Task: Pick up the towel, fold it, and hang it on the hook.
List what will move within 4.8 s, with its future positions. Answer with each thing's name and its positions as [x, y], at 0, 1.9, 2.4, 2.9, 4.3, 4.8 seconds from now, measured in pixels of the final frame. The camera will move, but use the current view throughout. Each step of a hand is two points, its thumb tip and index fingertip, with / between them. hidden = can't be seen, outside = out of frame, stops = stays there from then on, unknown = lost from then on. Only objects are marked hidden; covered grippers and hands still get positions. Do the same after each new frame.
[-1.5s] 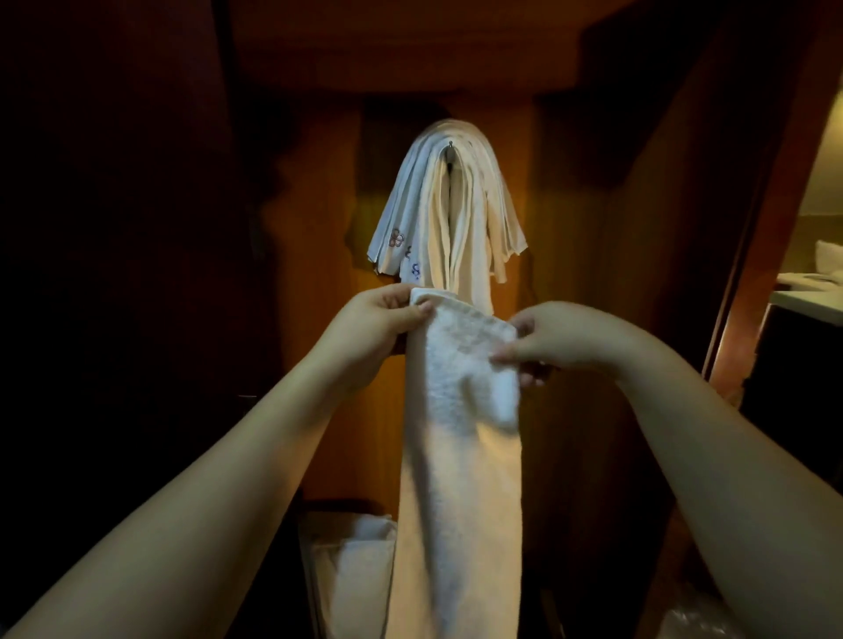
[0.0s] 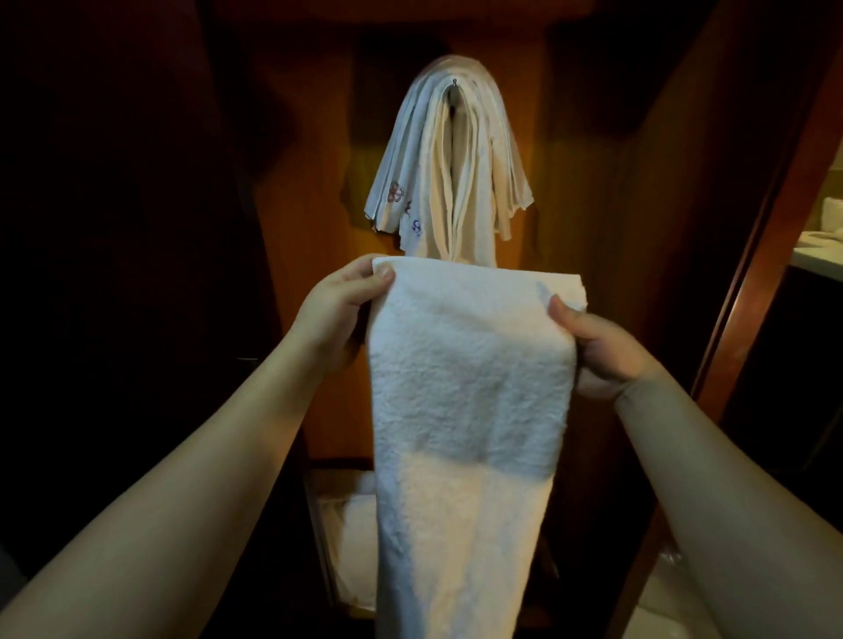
white towel with pink flower: [468, 448] hidden [423, 588] [449, 565] [417, 474] [438, 467]

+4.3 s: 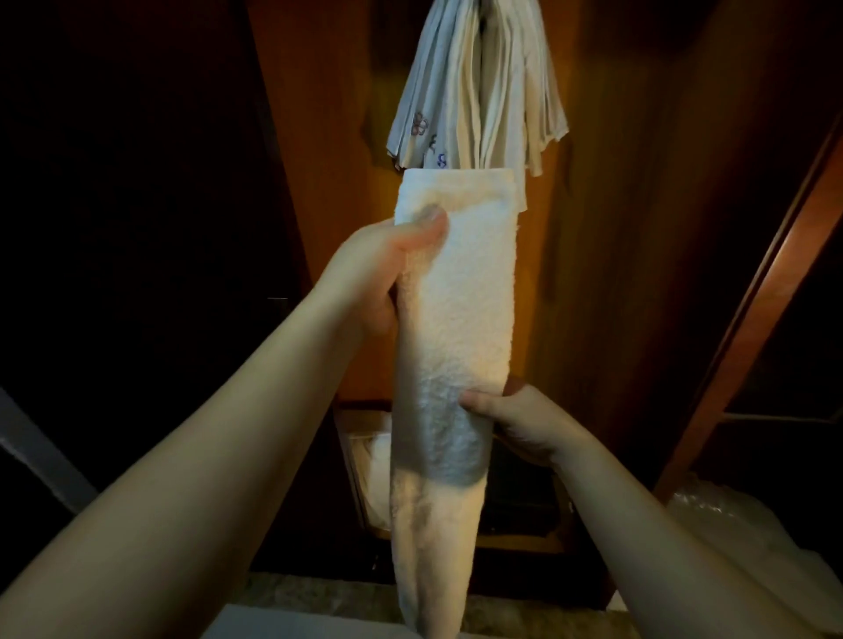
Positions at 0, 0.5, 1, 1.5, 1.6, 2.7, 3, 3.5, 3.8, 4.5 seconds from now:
white towel with pink flower: [448, 395] [467, 391] [459, 365] [463, 366] [466, 365] [469, 247] [475, 210] [522, 170] [509, 187] [484, 218]
left hand: [445, 220]/[451, 231] [433, 210]/[437, 225] [443, 171]/[427, 180] [436, 170]/[419, 181] [429, 175]/[411, 185] [407, 229]/[418, 237] [467, 293]/[452, 234] [447, 242]/[465, 211] [459, 232]/[467, 195] [466, 242]/[461, 235]
right hand: [452, 399]/[446, 367] [470, 365]/[457, 363] [473, 401]/[455, 383] [464, 399]/[454, 387] [473, 402]/[458, 389] [520, 195]/[465, 213] [524, 167]/[467, 187] [482, 216]/[507, 190] [482, 226]/[493, 198] [485, 231]/[476, 227]

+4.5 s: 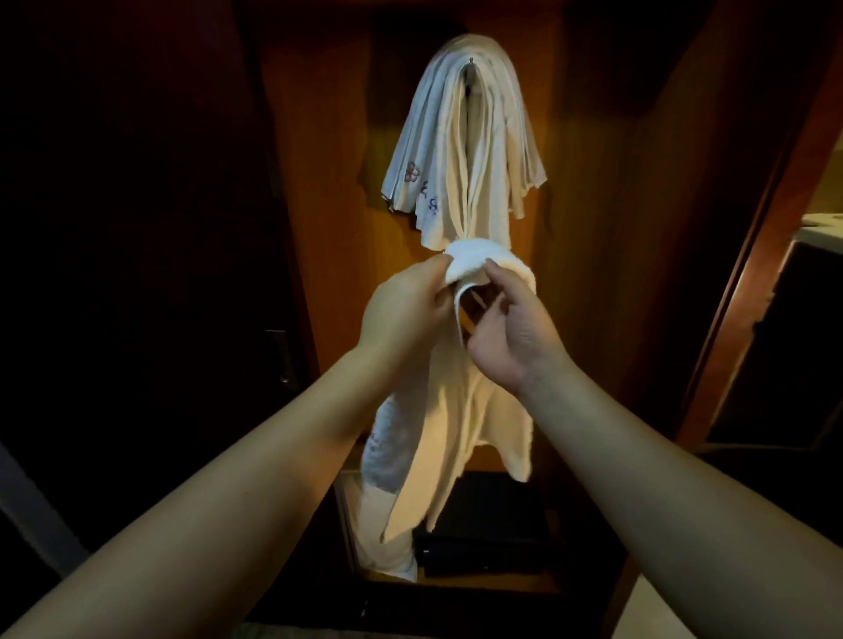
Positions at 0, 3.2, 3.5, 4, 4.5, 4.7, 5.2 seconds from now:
white towel with pink flower: [472, 258] [443, 37] [459, 27] [455, 16] [459, 29] [471, 29] [458, 31]
left hand: [456, 278]/[451, 272] [364, 32]/[407, 63] [392, 14]/[430, 38] outside/[435, 13] [406, 19]/[437, 34] [418, 16]/[452, 36] [399, 55]/[435, 76]
right hand: [473, 270]/[464, 265] [522, 16]/[508, 40] outside/[529, 35] outside/[490, 15] [510, 6]/[502, 37] [529, 10]/[502, 50] [519, 44]/[501, 50]

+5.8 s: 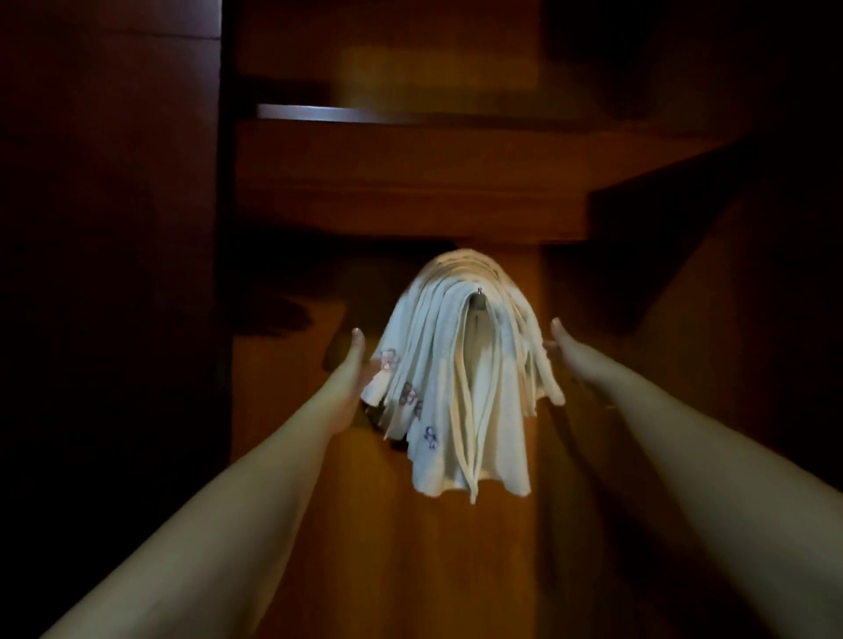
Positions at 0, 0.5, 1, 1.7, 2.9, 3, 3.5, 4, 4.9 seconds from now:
left hand: [359, 329]/[401, 364] [503, 602]/[487, 568] outside unknown
right hand: [553, 316]/[535, 346] outside/[630, 603] outside unknown

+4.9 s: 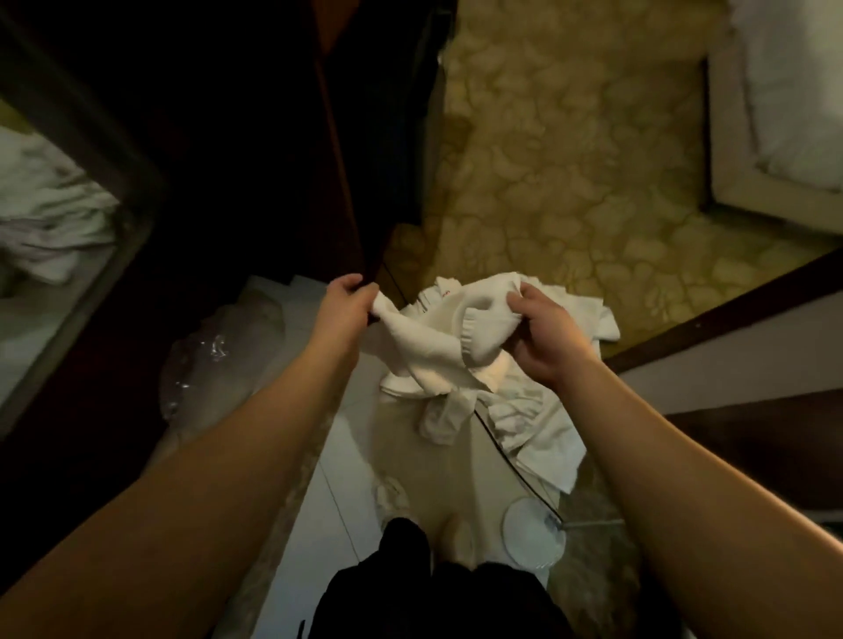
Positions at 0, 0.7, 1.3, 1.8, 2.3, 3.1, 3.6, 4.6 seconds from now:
white towel with dark flower: [448, 336] [266, 501] hidden hidden hidden hidden hidden hidden
left hand: [371, 286]/[363, 277] outside unknown
right hand: [503, 300]/[492, 284] outside unknown

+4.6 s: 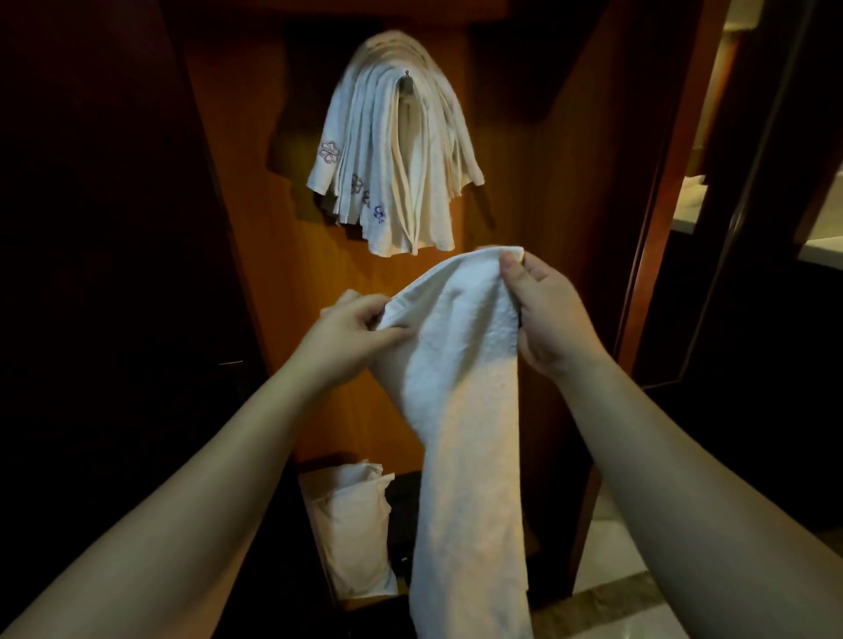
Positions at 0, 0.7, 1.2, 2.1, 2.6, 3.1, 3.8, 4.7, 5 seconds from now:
white towel with dark flower: [468, 435] [471, 422] [512, 443] [479, 428] [465, 453] [434, 519] [452, 542] [461, 531] [469, 509]
left hand: [413, 328]/[402, 329] [356, 286]/[359, 277] [375, 325]/[380, 315] [416, 304]/[422, 291] [378, 281]/[398, 285] [375, 353]/[386, 361] [429, 440]/[441, 420] [434, 401]/[469, 402] [424, 375]/[488, 403]
right hand: [492, 244]/[471, 250] [554, 237]/[530, 248] [557, 230]/[533, 238] [570, 240]/[546, 249] [538, 288]/[494, 301] [513, 358]/[481, 367] [442, 436]/[416, 451] [444, 454]/[455, 354] [471, 418]/[476, 340]

